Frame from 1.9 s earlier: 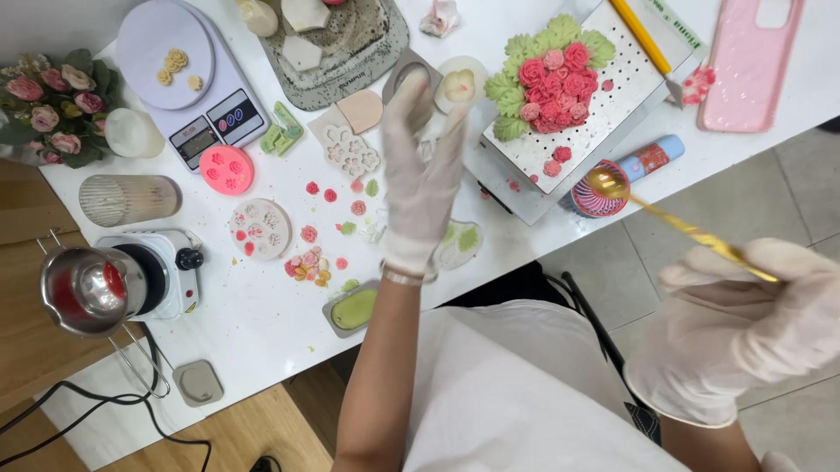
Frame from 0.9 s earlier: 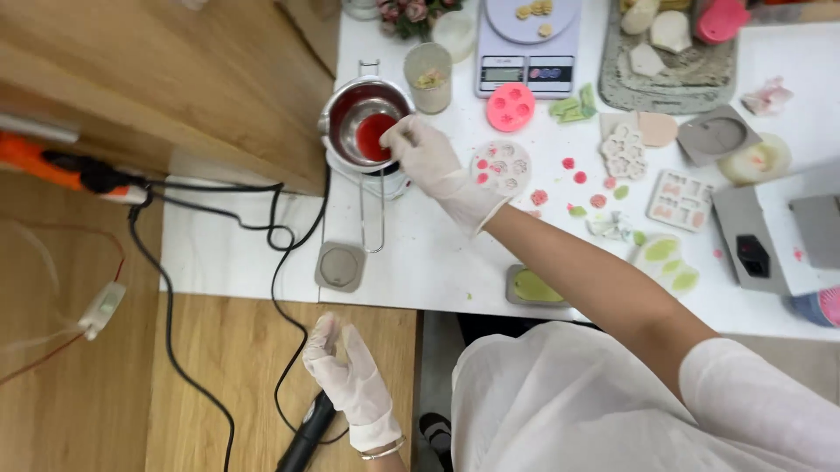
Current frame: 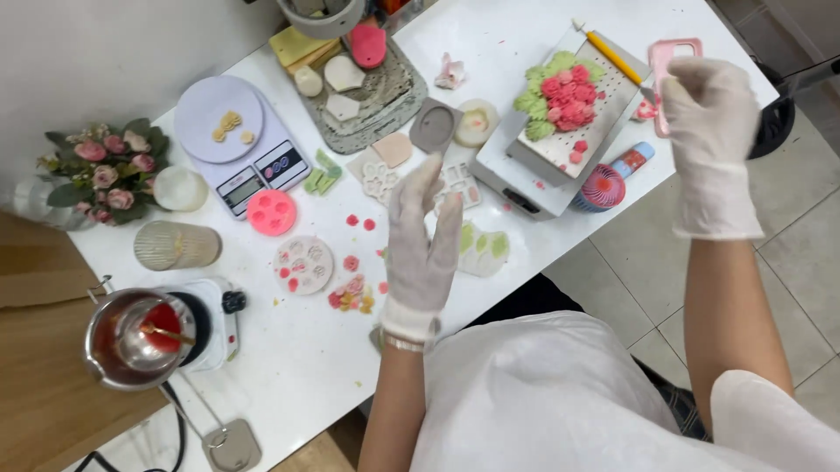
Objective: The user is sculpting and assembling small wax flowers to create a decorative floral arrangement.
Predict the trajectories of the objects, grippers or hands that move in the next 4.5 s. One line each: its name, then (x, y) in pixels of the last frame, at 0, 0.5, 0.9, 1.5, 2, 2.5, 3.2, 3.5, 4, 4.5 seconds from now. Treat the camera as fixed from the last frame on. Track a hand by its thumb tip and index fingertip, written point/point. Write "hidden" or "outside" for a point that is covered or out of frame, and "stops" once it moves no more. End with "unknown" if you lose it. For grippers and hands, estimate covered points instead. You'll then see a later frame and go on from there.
yellow sculpting tool with white tips: (614, 58) (641, 45) (725, 13) (697, 105) (713, 79) (703, 66) (689, 48) (694, 105) (703, 50) (663, 82)
left hand: (457, 200)/(429, 162) (565, 58)/(559, 44) (565, 73)/(548, 65) (582, 126)/(526, 84) (574, 128)/(514, 92) (575, 130)/(513, 91) (571, 128)/(511, 93) (544, 131)/(483, 104) (568, 130)/(512, 94) (570, 131)/(514, 94)
right hand: (670, 80)/(677, 64) (625, 52)/(634, 40) (718, 11)/(718, 2) (653, 106)/(648, 105) (682, 73)/(679, 111) (681, 93)/(686, 73) (657, 96)/(659, 94) (669, 144)/(698, 56) (740, 72)/(684, 92) (614, 97)/(623, 103)

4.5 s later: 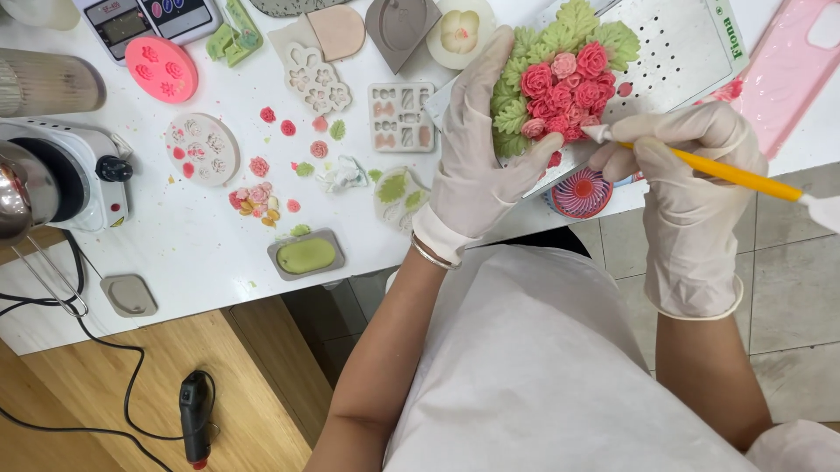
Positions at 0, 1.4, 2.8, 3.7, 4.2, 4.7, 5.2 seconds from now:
yellow sculpting tool with white tips: (711, 167) (691, 165) (684, 168) (701, 177) (729, 200) (589, 219) (586, 215)
left hand: (556, 140)/(498, 46) (555, 130)/(503, 44) (558, 128)/(503, 44) (558, 129)/(501, 42) (517, 126)/(471, 50) (529, 135)/(480, 54) (530, 137)/(487, 60)
right hand: (639, 132)/(648, 143) (616, 131)/(628, 142) (614, 133)/(628, 145) (623, 142)/(630, 148) (679, 163)/(685, 165) (551, 164)/(557, 161) (545, 159)/(556, 155)

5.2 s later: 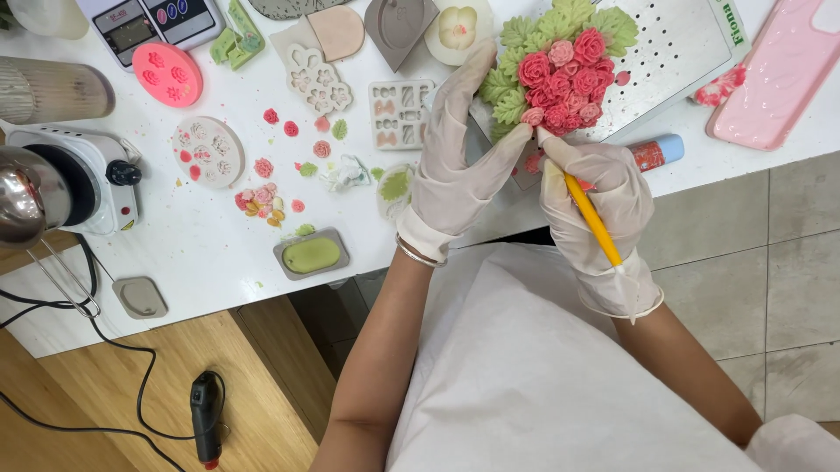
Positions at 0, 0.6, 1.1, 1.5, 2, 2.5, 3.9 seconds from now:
yellow sculpting tool with white tips: (585, 207) (588, 207) (598, 210) (601, 210) (705, 201) (725, 156) (680, 77)
left hand: (528, 132)/(485, 56) (529, 134)/(485, 57) (532, 137)/(485, 52) (535, 136)/(487, 51) (546, 136)/(483, 41) (564, 134)/(507, 41) (575, 124)/(512, 43)
right hand: (543, 153)/(554, 148) (547, 153)/(555, 148) (558, 156)/(561, 148) (558, 156)/(564, 150) (679, 132)/(701, 132) (704, 89)/(722, 94) (652, 59)/(665, 22)

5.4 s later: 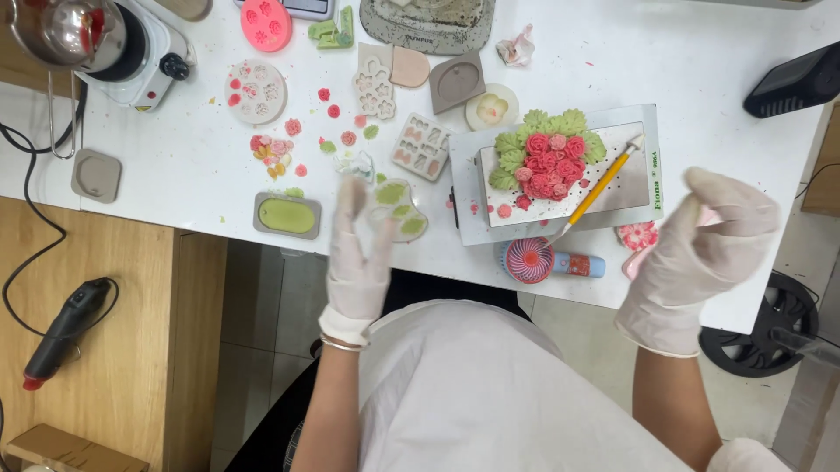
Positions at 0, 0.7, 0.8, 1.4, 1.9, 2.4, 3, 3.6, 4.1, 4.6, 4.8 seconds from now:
long gold spoon: hidden (71, 9) (71, 9) outside outside (304, 85) (688, 249) (672, 238) (663, 239) (680, 249) (692, 252)
left hand: (392, 226)/(347, 177) (37, 106)/outside (46, 94)/(44, 92) (85, 95)/(92, 103) (97, 92)/(102, 99) (77, 81)/(27, 59) (525, 195)/(506, 118) (576, 191)/(554, 130) stops
right hand: (694, 195)/(686, 185) (158, 85)/(162, 17) (118, 72)/(125, 4) outside outside (352, 81)/(347, 89) (743, 294)/(704, 285) (726, 269)/(694, 269) (711, 269)/(684, 266) (725, 294)/(691, 283) (755, 320)/(715, 302)

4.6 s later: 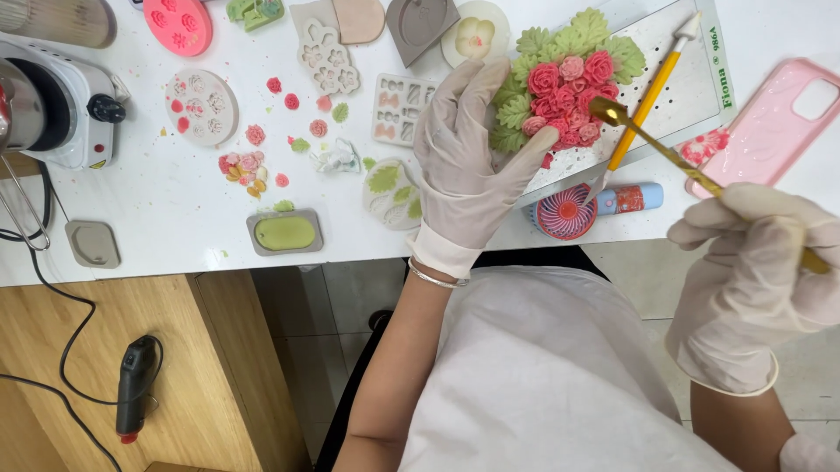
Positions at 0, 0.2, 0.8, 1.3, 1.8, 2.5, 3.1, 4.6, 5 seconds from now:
long gold spoon: (702, 180) (730, 169) (756, 178) (767, 184) (803, 188) (830, 173) (812, 141) (839, 149) outside
left hand: (553, 137)/(498, 65) (555, 139)/(497, 66) (556, 139)/(500, 64) (559, 141)/(498, 61) (558, 138)/(497, 54) (531, 136)/(465, 69) (578, 127)/(503, 50) (517, 92)/(520, 51) outside
right hand: (770, 235)/(727, 219) (828, 247)/(770, 228) outside/(798, 241) outside/(804, 248) outside/(838, 256) outside outside/(835, 172) outside outside

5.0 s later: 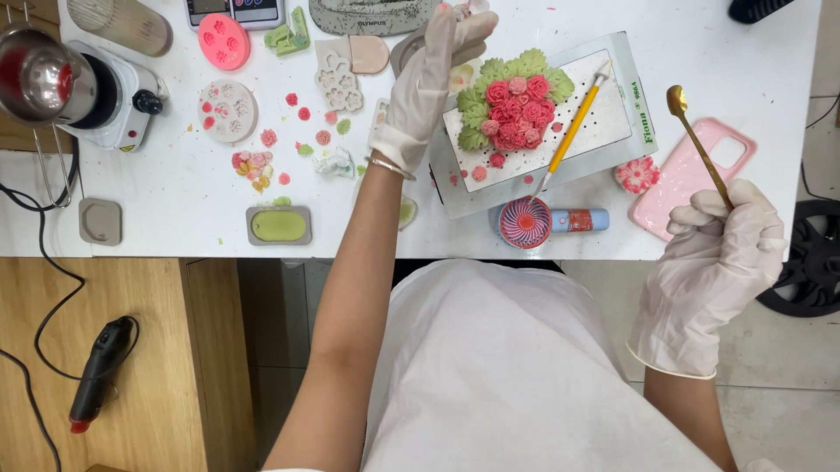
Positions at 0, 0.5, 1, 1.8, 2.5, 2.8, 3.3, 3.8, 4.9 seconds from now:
long gold spoon: (707, 164) (720, 172) (693, 164) (148, 120) (47, 100) (10, 93) hidden hidden hidden
yellow sculpting tool with white tips: (572, 128) (572, 128) (572, 128) (572, 128) (572, 128) (572, 128) (572, 128) (573, 148) (697, 104)
left hand: (434, 21)/(482, 14) outside/(532, 42) (485, 35)/(493, 3) (241, 247)/(234, 237) (139, 263)/(126, 249) (190, 221)/(173, 189) (386, 191)/(377, 151) (482, 153)/(468, 118) (487, 152)/(472, 123)
right hand: (754, 212)/(729, 199) (767, 215)/(729, 217) (727, 203)/(717, 189) (234, 135)/(227, 125) (86, 114)/(85, 100) (324, 95)/(307, 63) (637, 120)/(618, 84) (631, 106)/(607, 84) (631, 107)/(641, 102)

